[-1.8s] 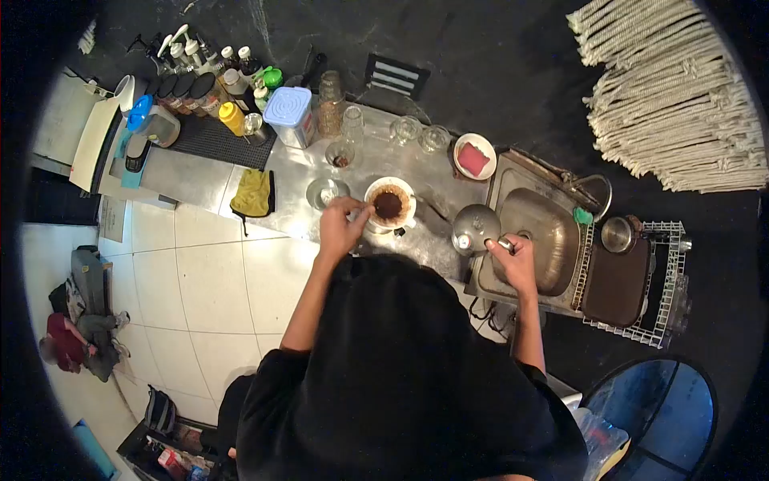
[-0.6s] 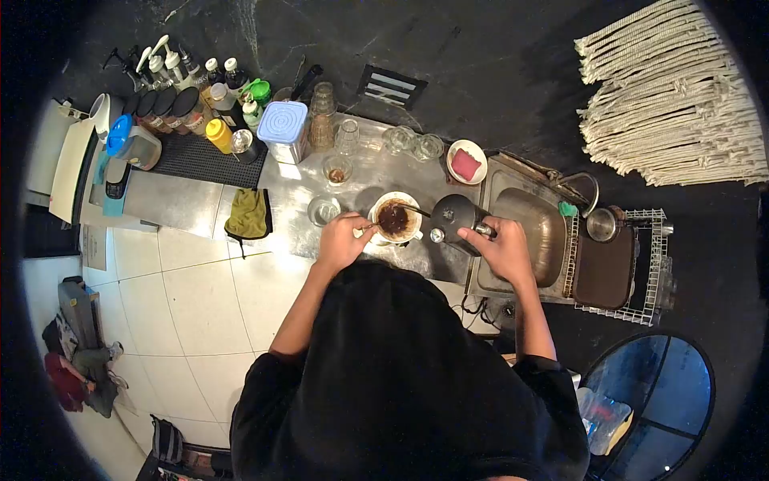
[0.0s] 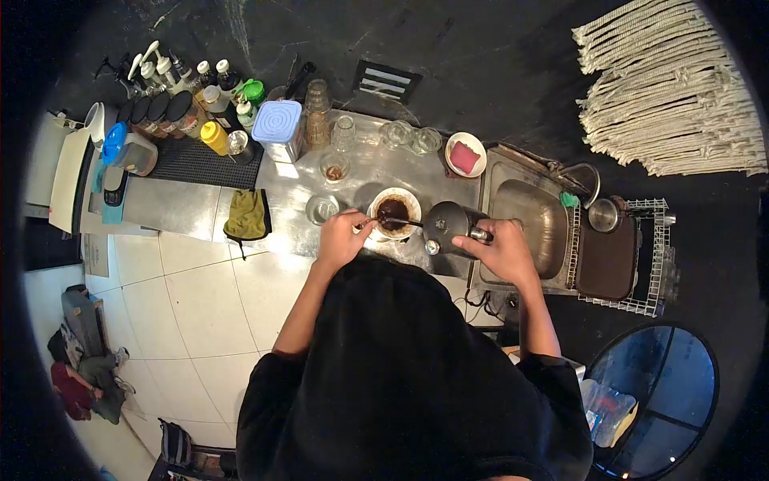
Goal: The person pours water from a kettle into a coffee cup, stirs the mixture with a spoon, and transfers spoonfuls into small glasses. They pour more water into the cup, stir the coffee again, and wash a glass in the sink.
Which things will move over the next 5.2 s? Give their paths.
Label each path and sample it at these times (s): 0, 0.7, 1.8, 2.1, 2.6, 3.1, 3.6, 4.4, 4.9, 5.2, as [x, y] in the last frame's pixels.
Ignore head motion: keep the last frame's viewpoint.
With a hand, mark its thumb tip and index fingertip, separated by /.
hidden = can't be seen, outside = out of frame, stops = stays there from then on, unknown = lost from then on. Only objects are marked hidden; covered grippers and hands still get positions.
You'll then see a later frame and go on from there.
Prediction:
dark gooseneck kettle: [447, 227] [463, 217] [470, 238] [467, 246] [457, 250] [452, 239] [445, 239] [466, 241] stops
metal spoon: [370, 221] [369, 220] [371, 218] [371, 218] [371, 218] [371, 218] [371, 218] [374, 219] [400, 209] [408, 212]
left hand: [374, 224]/[368, 223] [374, 220]/[369, 221] [384, 246]/[365, 204] [382, 248]/[366, 209] [380, 249]/[360, 217] [342, 239]/[324, 225] [357, 242]/[341, 225] [379, 228]/[384, 212] [385, 232]/[382, 211] [393, 234]/[396, 212]
right hand: [456, 241]/[478, 240] [469, 228]/[488, 229] [485, 247]/[499, 262] [483, 257]/[494, 271] [494, 256]/[486, 259] [475, 244]/[473, 257] [464, 245]/[461, 261] [380, 227]/[380, 211] [408, 208]/[412, 211] [419, 212]/[424, 218]

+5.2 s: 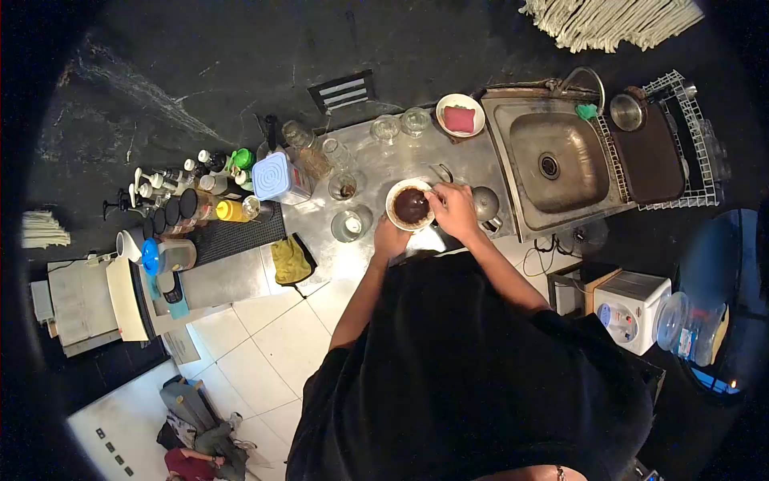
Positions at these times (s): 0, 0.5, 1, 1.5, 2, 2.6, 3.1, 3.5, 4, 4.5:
right hand: [428, 196]/[436, 199] [430, 192]/[439, 197] [435, 187]/[439, 195] [434, 184]/[439, 195] [432, 188]/[435, 190] [433, 184]/[439, 192] stops

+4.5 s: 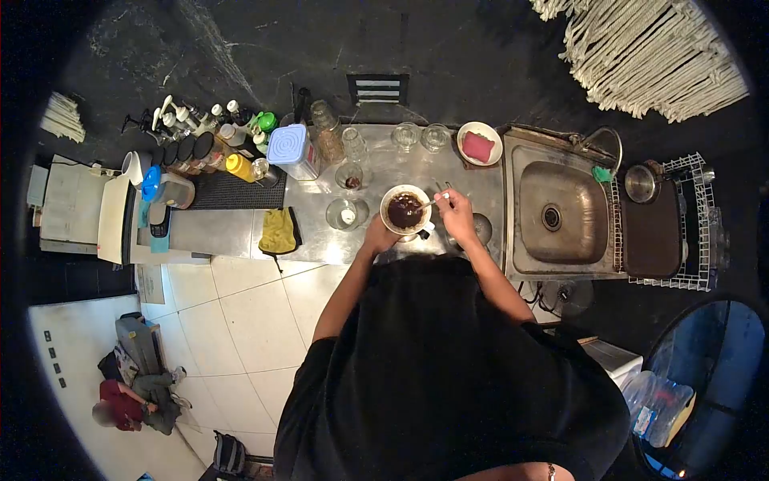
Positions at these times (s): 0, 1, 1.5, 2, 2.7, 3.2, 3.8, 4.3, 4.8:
metal spoon: [427, 203] [414, 195] [417, 197] [417, 193] hidden hidden hidden [393, 212] [394, 211]
right hand: [436, 195]/[438, 203] [415, 196]/[419, 196] [420, 199]/[424, 198] [423, 183]/[430, 187] [386, 193]/[391, 190] [388, 205]/[391, 202] [395, 205]/[399, 204] [396, 211]/[397, 208] [400, 210]/[402, 207]

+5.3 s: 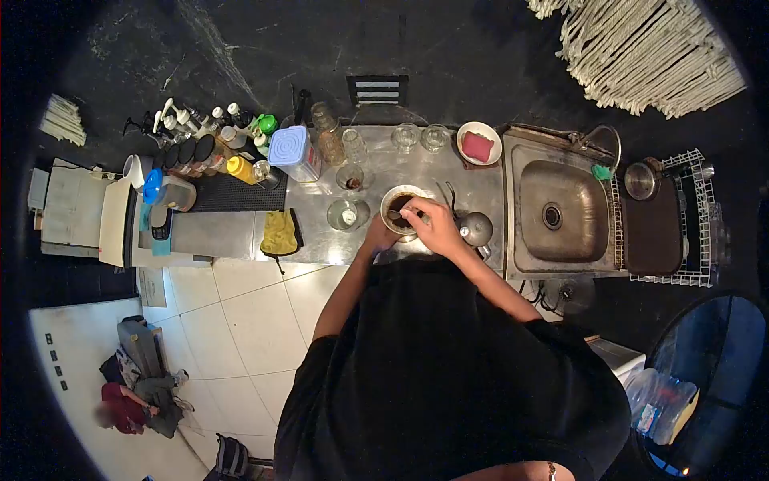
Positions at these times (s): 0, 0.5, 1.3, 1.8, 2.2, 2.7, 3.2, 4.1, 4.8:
metal spoon: [399, 214] [411, 222] [407, 223] [405, 219] [404, 219] [414, 203] [413, 208] [423, 213] [427, 212]
right hand: [405, 213]/[407, 210] [420, 213]/[423, 209] [415, 217]/[417, 212] [415, 212]/[418, 210] [413, 211]/[415, 212] [423, 199]/[427, 202] [421, 209]/[425, 213] [433, 210]/[432, 217] [439, 208]/[437, 215]

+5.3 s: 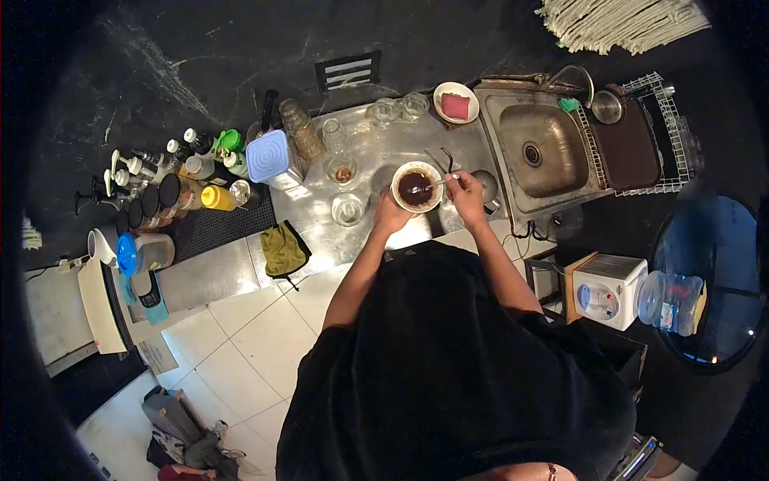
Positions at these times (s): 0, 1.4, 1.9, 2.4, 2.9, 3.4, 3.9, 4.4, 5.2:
metal spoon: [434, 184] [449, 187] [447, 182] [470, 182] [465, 188] [473, 187] [474, 184] [465, 180] [440, 181]
clear glass with coffee residue: [341, 170] [341, 166] [366, 157] [393, 163] [409, 177] [420, 184] [417, 177] [398, 162] [348, 179]
left hand: [422, 205]/[407, 181] [354, 179]/[330, 158] [386, 175]/[366, 132] [398, 184]/[403, 138] [401, 196]/[424, 157] [405, 198]/[419, 162] [411, 199]/[413, 162] [408, 191]/[401, 140] [364, 190]/[333, 168]
right hand: [447, 175]/[445, 182] [462, 197]/[463, 198] [469, 194]/[468, 194] [489, 196]/[486, 195] [484, 198]/[480, 198] [482, 190]/[477, 190] [485, 187]/[480, 187] [487, 181]/[481, 185] [459, 179]/[457, 181]

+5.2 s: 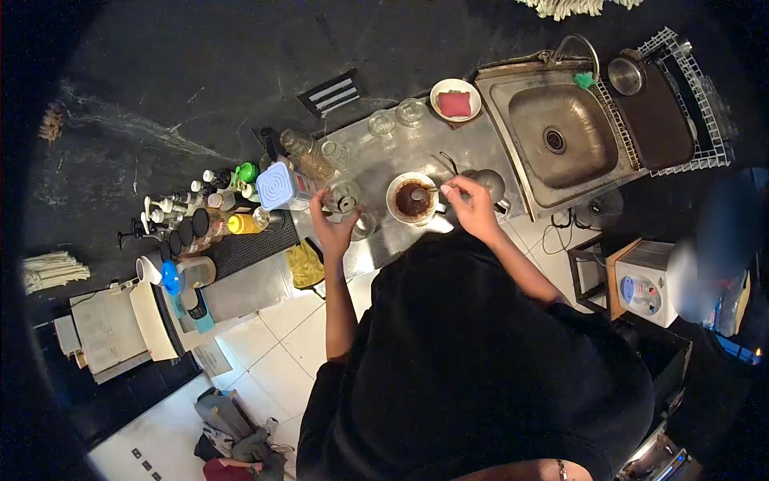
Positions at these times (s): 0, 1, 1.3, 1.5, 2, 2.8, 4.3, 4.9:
clear glass with coffee residue: [342, 200] [347, 188] stops
left hand: [360, 207]/[328, 191] [361, 197]/[334, 184] [362, 195]/[333, 184] [365, 197]/[331, 184] [380, 222]/[334, 215] [374, 232]/[347, 231] [420, 225]/[403, 210] [373, 229]/[335, 236]
right hand: [446, 187]/[447, 188] [430, 189]/[433, 191] [431, 184]/[434, 187] [428, 186]/[433, 190] [427, 189]/[432, 193] [432, 182]/[438, 185] stops

